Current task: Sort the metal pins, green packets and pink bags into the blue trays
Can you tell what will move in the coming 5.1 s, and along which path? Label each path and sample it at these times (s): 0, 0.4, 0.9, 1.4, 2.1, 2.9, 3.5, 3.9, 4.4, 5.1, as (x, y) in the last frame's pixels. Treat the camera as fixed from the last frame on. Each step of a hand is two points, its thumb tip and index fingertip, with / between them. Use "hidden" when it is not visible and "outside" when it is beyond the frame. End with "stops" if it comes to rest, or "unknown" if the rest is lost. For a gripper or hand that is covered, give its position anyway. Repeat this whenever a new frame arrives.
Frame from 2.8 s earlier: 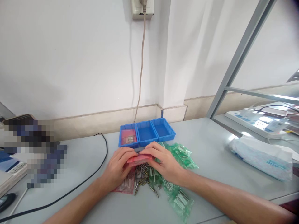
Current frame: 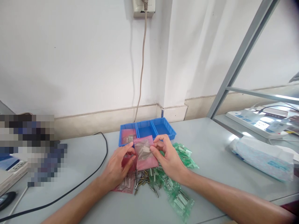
pink bag of metal pins: (145, 152) (145, 163) (140, 151) (142, 154) (122, 137) (142, 160) (142, 159) (134, 159) (142, 159) (126, 135)
left hand: (131, 157)/(133, 144) (131, 157)/(139, 153) (131, 155)/(133, 147) (128, 155)/(137, 147) (117, 138)/(113, 131) (132, 158)/(134, 150) (131, 162)/(139, 155) (127, 153)/(131, 155) (130, 157)/(137, 151) (120, 135)/(122, 137)
right hand: (152, 147)/(154, 144) (151, 152)/(145, 154) (150, 151)/(148, 155) (149, 149)/(149, 145) (151, 148)/(148, 144) (156, 144)/(149, 146) (149, 145)/(150, 146) (148, 153)/(143, 155) (149, 146)/(150, 146) (149, 148)/(146, 147)

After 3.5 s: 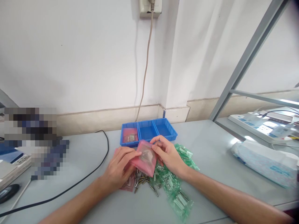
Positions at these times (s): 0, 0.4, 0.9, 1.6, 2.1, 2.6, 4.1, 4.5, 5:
pink bag of metal pins: (145, 157) (138, 157) (146, 157) (129, 134) stops
pink bag of metal pins: (129, 182) (129, 182) (129, 182) (129, 182) (129, 182) (129, 182) (137, 166) (141, 155) (134, 143)
left hand: (132, 160)/(140, 154) (129, 151)/(133, 153) (132, 155)/(139, 150) (122, 134)/(123, 136) (122, 135)/(122, 134) (128, 141)/(130, 140) (132, 145)/(133, 140) (130, 149)/(136, 137) (133, 147)/(135, 151)
right hand: (151, 144)/(152, 146) (150, 152)/(145, 154) (151, 145)/(152, 145) (150, 147)/(147, 146) (150, 150)/(146, 151) (148, 155)/(145, 160) (149, 160)/(135, 155) (147, 159)/(140, 145) (146, 159)/(141, 156)

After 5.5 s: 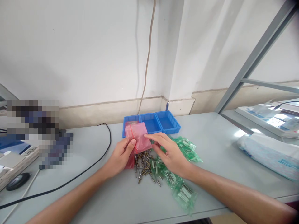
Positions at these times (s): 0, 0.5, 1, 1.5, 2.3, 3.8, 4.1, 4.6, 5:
pink bag of metal pins: (139, 138) (146, 146) (149, 145) (145, 143) (144, 139) (152, 149) (147, 137) (147, 139) (145, 143)
left hand: (135, 141)/(136, 148) (139, 147)/(142, 152) (139, 150)/(146, 143) (138, 143)/(135, 153) (132, 147)/(144, 139) (138, 150)/(146, 150) (134, 148)/(146, 143) (138, 148)/(145, 143) (136, 145)/(142, 143)
right hand: (155, 144)/(144, 137) (158, 142)/(152, 144) (155, 137)/(156, 133) (152, 142)/(155, 149) (155, 137)/(152, 139) (158, 136)/(154, 140) (156, 136)/(156, 142) (157, 135)/(158, 143) (155, 136)/(154, 144)

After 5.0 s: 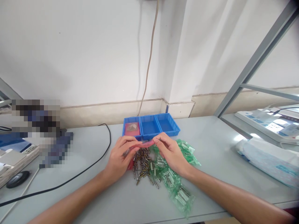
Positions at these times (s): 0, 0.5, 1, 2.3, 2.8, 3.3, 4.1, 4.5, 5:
pink bag of metal pins: (144, 144) (144, 149) (148, 141) (129, 127) (132, 129) stops
left hand: (136, 147)/(141, 144) (130, 142)/(137, 136) (141, 150)/(139, 156) (124, 128)/(122, 125) (127, 132)/(129, 132) (134, 146)/(135, 146) (135, 148)/(138, 147) (130, 146)/(137, 147) (131, 148)/(132, 151)
right hand: (154, 139)/(153, 146) (154, 146)/(147, 144) (154, 138)/(156, 145) (153, 141)/(151, 148) (153, 142)/(150, 148) (149, 150)/(146, 155) stops

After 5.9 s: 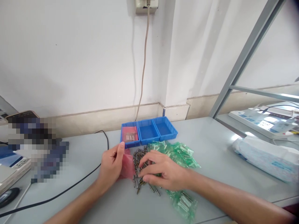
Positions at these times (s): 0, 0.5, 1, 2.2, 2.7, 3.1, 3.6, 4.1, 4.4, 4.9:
pink bag of metal pins: (127, 166) (129, 163) (140, 156) (140, 158) (142, 160) (146, 162) (141, 158) (137, 156) (138, 160) (137, 153)
left hand: (123, 144)/(119, 160) (128, 143)/(125, 156) (140, 155)/(136, 161) (140, 155)/(142, 160) (141, 159)/(142, 165) (140, 163)/(144, 164) (136, 159)/(144, 154) (134, 156)/(142, 149) (135, 154)/(140, 152) (137, 157)/(140, 156)
right hand: (144, 179)/(140, 179) (141, 183)/(138, 174) (152, 151)/(151, 153) (150, 147)/(154, 155) (152, 142)/(153, 147) (153, 141)/(153, 137) (153, 143)/(151, 144) (150, 146)/(149, 141) (151, 145)/(147, 149) (149, 149)/(149, 152)

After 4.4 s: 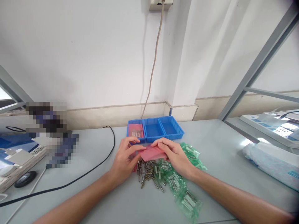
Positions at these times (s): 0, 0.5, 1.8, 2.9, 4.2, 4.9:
pink bag of metal pins: (152, 152) (149, 147) (150, 156) (136, 135) (143, 148) (144, 149)
left hand: (141, 150)/(146, 149) (143, 153)/(146, 152) (140, 153)/(147, 144) (134, 141)/(133, 146) (142, 152)/(144, 150) (139, 147)/(137, 148)
right hand: (158, 143)/(153, 147) (155, 146)/(154, 149) (155, 145)/(163, 154) (156, 146)/(153, 146) (155, 158)/(147, 142) (152, 155)/(149, 148)

